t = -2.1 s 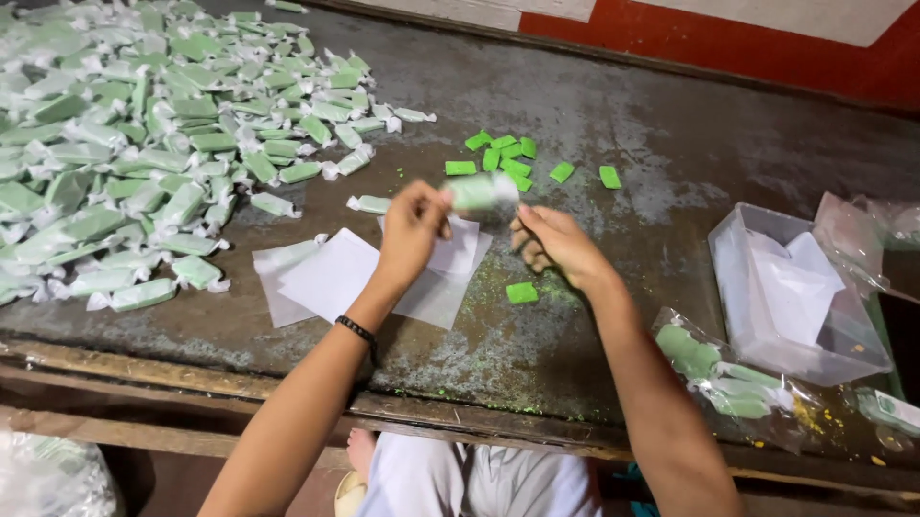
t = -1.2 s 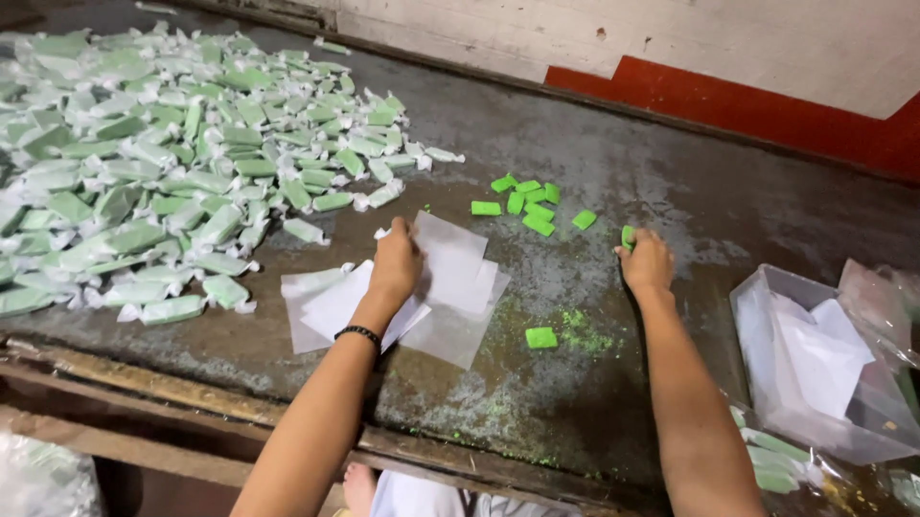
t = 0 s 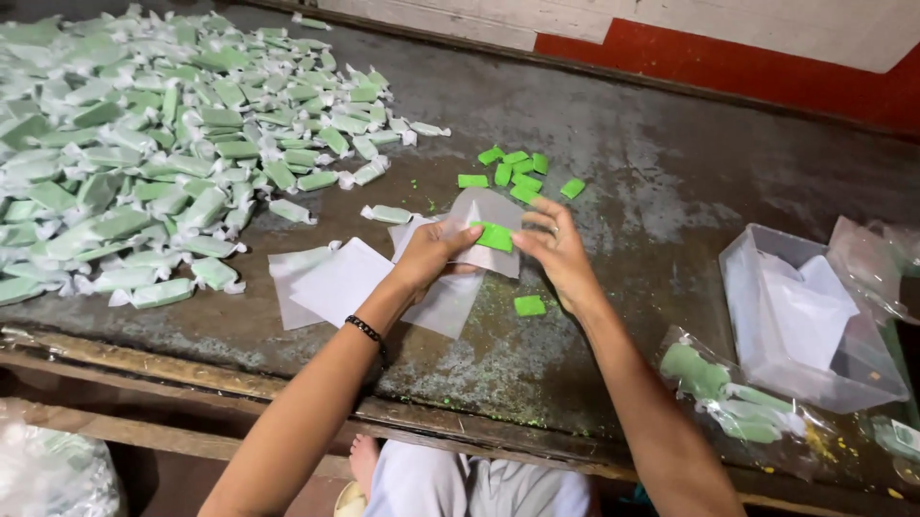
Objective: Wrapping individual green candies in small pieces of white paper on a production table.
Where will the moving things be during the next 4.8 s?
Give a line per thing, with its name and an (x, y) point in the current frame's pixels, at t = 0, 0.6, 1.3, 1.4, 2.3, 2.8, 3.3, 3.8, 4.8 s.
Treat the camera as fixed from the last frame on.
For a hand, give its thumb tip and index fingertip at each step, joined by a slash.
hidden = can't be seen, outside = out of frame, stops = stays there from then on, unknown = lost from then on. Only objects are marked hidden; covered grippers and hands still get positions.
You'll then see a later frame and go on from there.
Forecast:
green candy: (494, 237) (495, 235) (521, 228) (528, 222) (482, 248) (505, 263) (503, 248) (513, 246) hidden
translucent wrapping paper: (484, 230) (495, 235) (530, 220) (541, 215) (490, 234) (508, 258) (511, 244) (517, 242) hidden
left hand: (486, 228)/(484, 231) (489, 236)/(488, 219) (459, 220)/(455, 188) (474, 235)/(460, 163) (486, 237)/(468, 184) (514, 282)/(507, 257) (500, 253)/(500, 247) (502, 256)/(509, 232) (425, 247)/(410, 236)
right hand: (513, 234)/(536, 200) (508, 237)/(509, 240) (543, 229)/(543, 221) (552, 228)/(552, 222) (507, 251)/(523, 251) (521, 253)/(520, 237) (518, 258)/(520, 239) (544, 238)/(544, 231) (566, 211)/(572, 185)

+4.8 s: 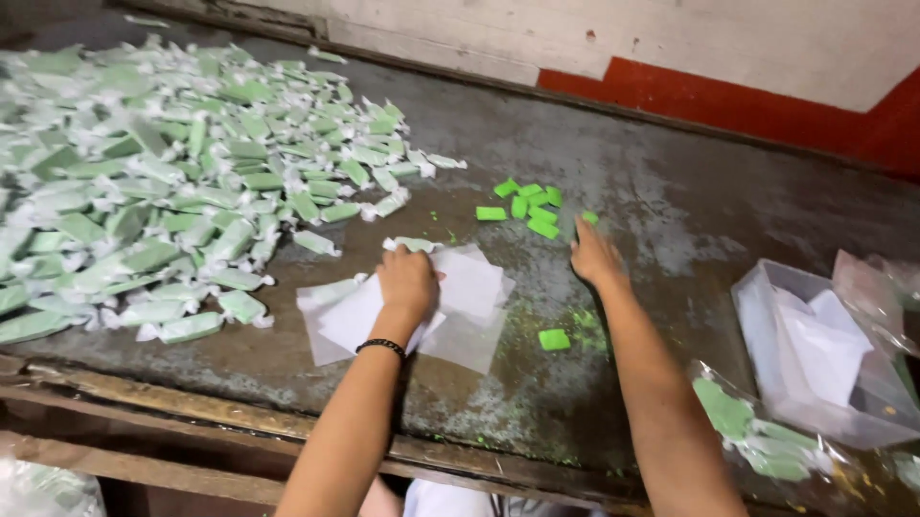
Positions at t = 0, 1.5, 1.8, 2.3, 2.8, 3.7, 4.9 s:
green candy: (588, 217) (525, 280) (475, 239) (439, 264) (509, 287) (519, 291) (523, 287)
translucent wrapping paper: (463, 279) (526, 270) (470, 233) (443, 257) (515, 274) (520, 278) (521, 280)
left hand: (438, 275)/(423, 264) (526, 284)/(520, 264) (469, 236)/(466, 231) (431, 256)/(418, 243) (498, 275)/(497, 256) (517, 289)/(512, 256) (517, 281)/(509, 243)
right hand: (573, 241)/(578, 216) (534, 284)/(545, 265) (531, 293)/(551, 261) (514, 300)/(528, 265) (524, 293)/(526, 276) (533, 291)/(527, 288) (541, 302)/(535, 281)

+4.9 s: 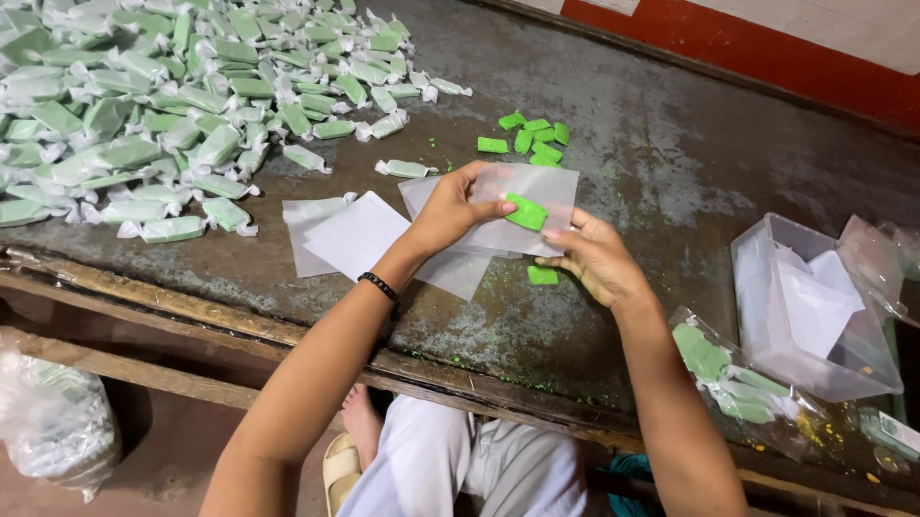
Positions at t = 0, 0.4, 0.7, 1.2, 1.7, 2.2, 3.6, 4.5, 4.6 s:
green candy: (525, 213) (528, 219) (542, 213) (530, 228) (550, 230) (548, 222) hidden hidden hidden
green candy: (543, 161) (543, 161) (543, 161) (543, 161) (543, 161) (543, 161) (543, 161) (572, 223) (553, 221)
translucent wrapping paper: (523, 208) (531, 225) (541, 213) (541, 222) (547, 230) (548, 222) hidden hidden hidden
translucent wrapping paper: hidden hidden hidden (446, 197) (446, 197) (446, 197) (532, 216) (586, 204) (567, 211)
left hand: (520, 208)/(515, 167) (514, 222)/(519, 180) (494, 182)/(495, 141) (532, 223)/(521, 218) (542, 253)/(547, 217) (536, 235)/(547, 206) (489, 211)/(478, 188) (564, 207)/(572, 206) (550, 204)/(559, 204)
right hand: (542, 232)/(539, 213) (537, 229)/(537, 220) (554, 222)/(558, 211) (541, 230)/(554, 183) (560, 223)/(560, 215) (568, 213)/(569, 216) (541, 224)/(544, 220) (589, 211)/(583, 209) (567, 202)/(543, 206)

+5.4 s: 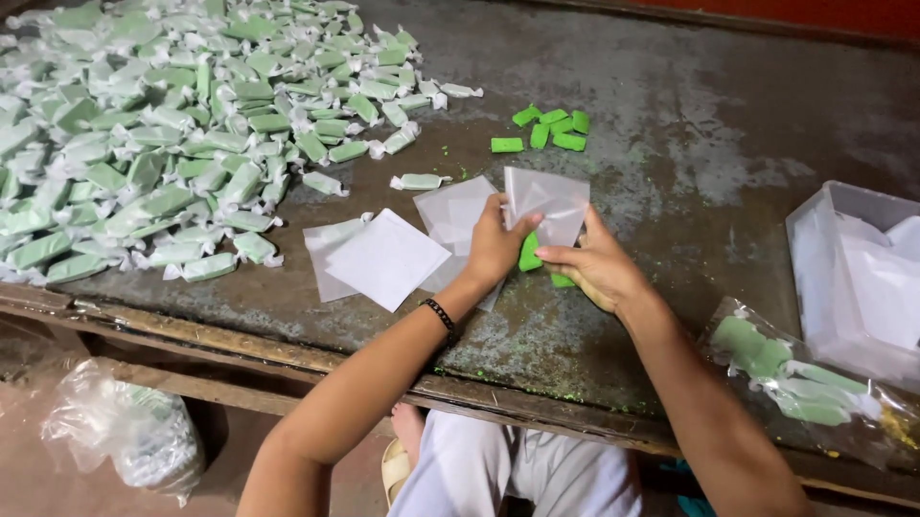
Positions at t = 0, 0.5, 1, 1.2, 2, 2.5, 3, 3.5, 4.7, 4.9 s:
green candy: (530, 251) (576, 216) (565, 219) (560, 223) (571, 213) (573, 214) (584, 202) (573, 214) (587, 214) (598, 234)
translucent wrapping paper: (546, 204) (523, 189) (566, 215) (564, 216) (575, 212) (578, 213) (591, 200) (579, 204) (591, 214) (601, 234)
left hand: (541, 216)/(519, 201) (539, 199)/(523, 196) (569, 227)/(565, 212) (563, 222)/(561, 214) (565, 221)/(556, 195) (561, 210)/(550, 189) (540, 190)/(530, 174) (576, 220)/(566, 212) (569, 212)/(557, 238) (584, 255)/(569, 252)
right hand: (538, 257)/(566, 199) (604, 225)/(611, 199) (587, 220)/(603, 178) (576, 226)/(578, 213) (587, 207)/(591, 206) (582, 213)/(581, 204) (596, 207)/(596, 199) (594, 207)/(579, 196) (618, 200)/(622, 206) (608, 211)/(625, 209)

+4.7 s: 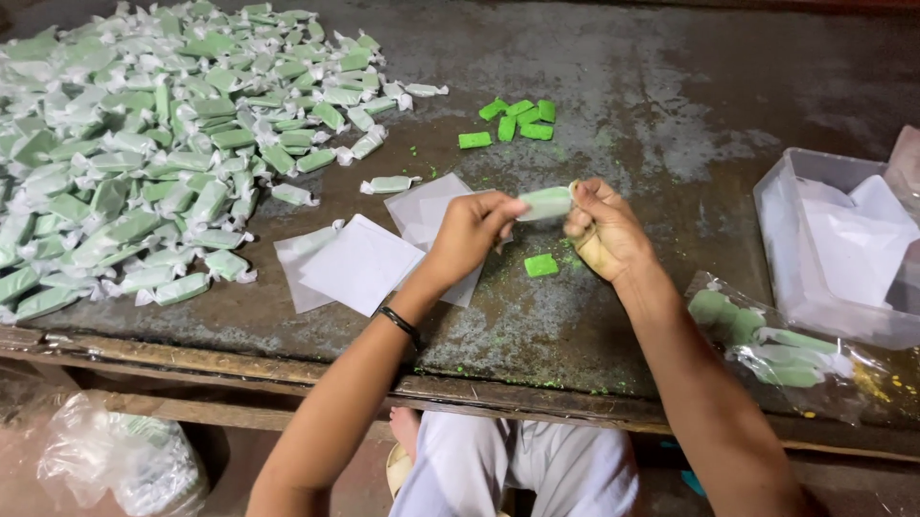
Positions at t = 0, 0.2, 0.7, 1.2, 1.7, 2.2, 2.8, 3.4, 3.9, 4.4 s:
green candy: (545, 204) (557, 222) hidden hidden hidden hidden hidden hidden hidden hidden
green candy: (474, 139) (474, 139) (474, 139) (474, 139) (474, 139) (498, 158) (557, 194) (545, 203) (535, 202) (546, 215)
translucent wrapping paper: (545, 204) (557, 222) hidden hidden hidden hidden hidden hidden hidden hidden
translucent wrapping paper: (424, 207) (424, 207) (445, 210) (541, 210) (603, 158) (619, 184) (556, 196) (545, 202) (539, 190) (545, 212)
left hand: (524, 203)/(515, 230) (543, 245)/(529, 243) (419, 199)/(402, 180) (493, 201)/(489, 174) (460, 177)/(453, 159) (487, 177)/(487, 169) (539, 189)/(514, 174) (535, 202)/(526, 194) (535, 198)/(526, 196) (546, 211)/(543, 199)
right hand: (576, 187)/(581, 192) (568, 198)/(584, 195) (557, 201)/(554, 199) (561, 200)/(562, 195) (637, 168)/(631, 164) (623, 172)/(627, 169) (566, 185)/(565, 182) (558, 201)/(563, 195) stops

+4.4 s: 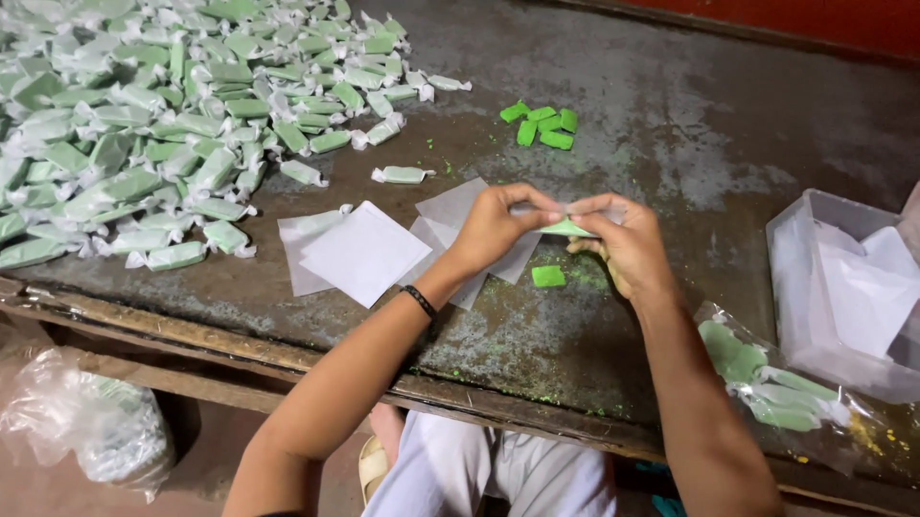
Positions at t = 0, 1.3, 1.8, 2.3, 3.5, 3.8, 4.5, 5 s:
green candy: (566, 227) (502, 179) (502, 179) (527, 149) hidden hidden hidden hidden
green candy: hidden hidden hidden hidden (596, 209) (527, 194) (529, 204) (538, 198)
translucent wrapping paper: (566, 224) (502, 179) (502, 179) (527, 149) hidden hidden hidden hidden
translucent wrapping paper: (456, 213) (456, 213) (456, 213) (456, 213) (550, 233) (563, 211) (639, 202) (635, 197)
left hand: (562, 222)/(561, 209) (346, 140)/(344, 107) (486, 63)/(484, 51) (502, 156)/(502, 150) (485, 226)/(472, 229) (503, 185)/(501, 183) (521, 198)/(515, 160) (525, 209)/(518, 152)
right hand: (573, 218)/(576, 202) (763, 206)/(775, 202) (572, 120)/(590, 101) (615, 177)/(615, 164) (600, 219)/(593, 204) (548, 208)/(550, 182) (541, 205)/(543, 196) (556, 196)/(551, 196)

